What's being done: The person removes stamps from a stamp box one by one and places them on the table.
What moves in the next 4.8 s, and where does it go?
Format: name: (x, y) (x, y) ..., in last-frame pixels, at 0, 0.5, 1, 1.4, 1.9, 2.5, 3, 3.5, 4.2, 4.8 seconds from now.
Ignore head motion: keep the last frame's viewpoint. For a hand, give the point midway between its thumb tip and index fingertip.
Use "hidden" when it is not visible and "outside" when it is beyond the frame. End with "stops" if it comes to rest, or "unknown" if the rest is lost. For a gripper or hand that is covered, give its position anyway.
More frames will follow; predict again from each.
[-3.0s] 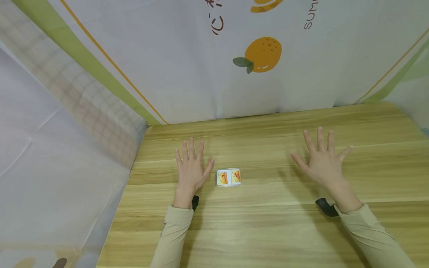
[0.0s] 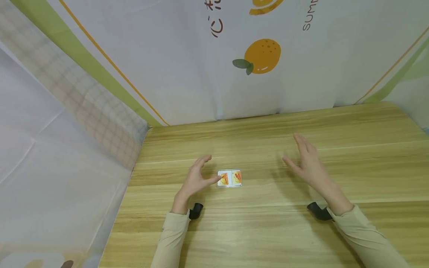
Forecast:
left hand: (212, 168) (214, 170) (216, 171) (218, 173) (218, 175) stops
right hand: (287, 146) (283, 149) (277, 153) (272, 156) (265, 160) (254, 165) (243, 169) (235, 173) (230, 177) (229, 177)

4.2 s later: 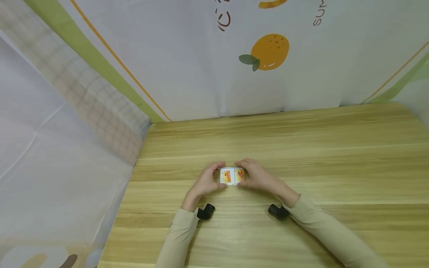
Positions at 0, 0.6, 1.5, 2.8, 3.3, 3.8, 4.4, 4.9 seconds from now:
clear plastic box lid: (233, 176) (232, 176) (233, 175) (234, 174) (236, 173) (237, 173) (242, 171) (246, 170)
right hand: (233, 175) (232, 175) (232, 175) (235, 173) (237, 172) (239, 172) (244, 172) (246, 171)

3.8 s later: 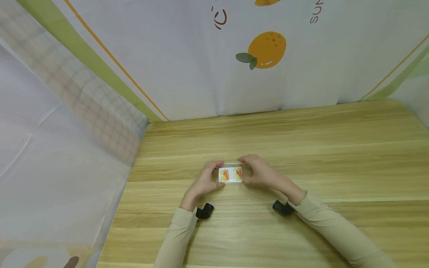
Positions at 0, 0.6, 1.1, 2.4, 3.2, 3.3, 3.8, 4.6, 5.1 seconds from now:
clear plastic box lid: (235, 172) (240, 170) (244, 169) (255, 167) (262, 167) (264, 167) (266, 168) (270, 169) (272, 171)
right hand: (237, 171) (242, 171) (244, 170) (256, 167) (263, 167) (264, 167) (268, 167) (271, 169) (274, 170)

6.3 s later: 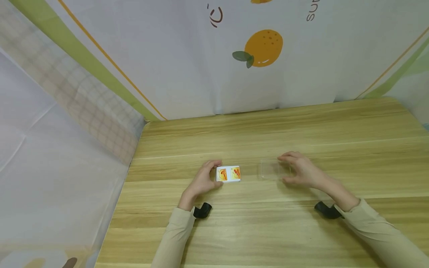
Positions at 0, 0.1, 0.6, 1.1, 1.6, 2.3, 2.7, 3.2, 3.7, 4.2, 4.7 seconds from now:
clear plastic box lid: (275, 170) (276, 171) (278, 171) (281, 171) (285, 171) (289, 172) (291, 172) (295, 171) (297, 171) stops
right hand: (278, 169) (279, 169) (281, 169) (285, 170) (288, 170) (292, 171) (295, 171) (299, 171) stops

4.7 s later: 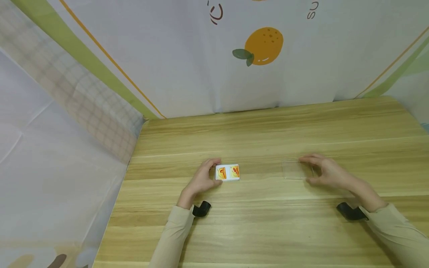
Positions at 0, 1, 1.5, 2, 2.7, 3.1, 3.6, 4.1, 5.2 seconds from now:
right hand: (300, 171) (299, 170) (300, 170) (299, 170) (299, 170) (299, 170) (299, 169) (298, 170) (292, 163)

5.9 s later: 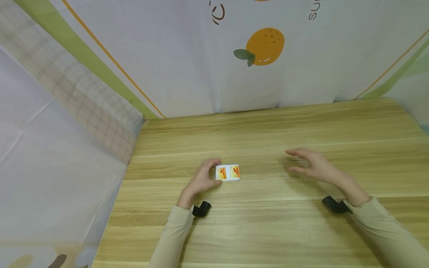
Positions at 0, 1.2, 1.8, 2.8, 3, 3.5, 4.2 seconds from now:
right hand: (286, 161) (271, 160) (264, 160) (256, 160) (254, 160) (251, 161) (244, 162)

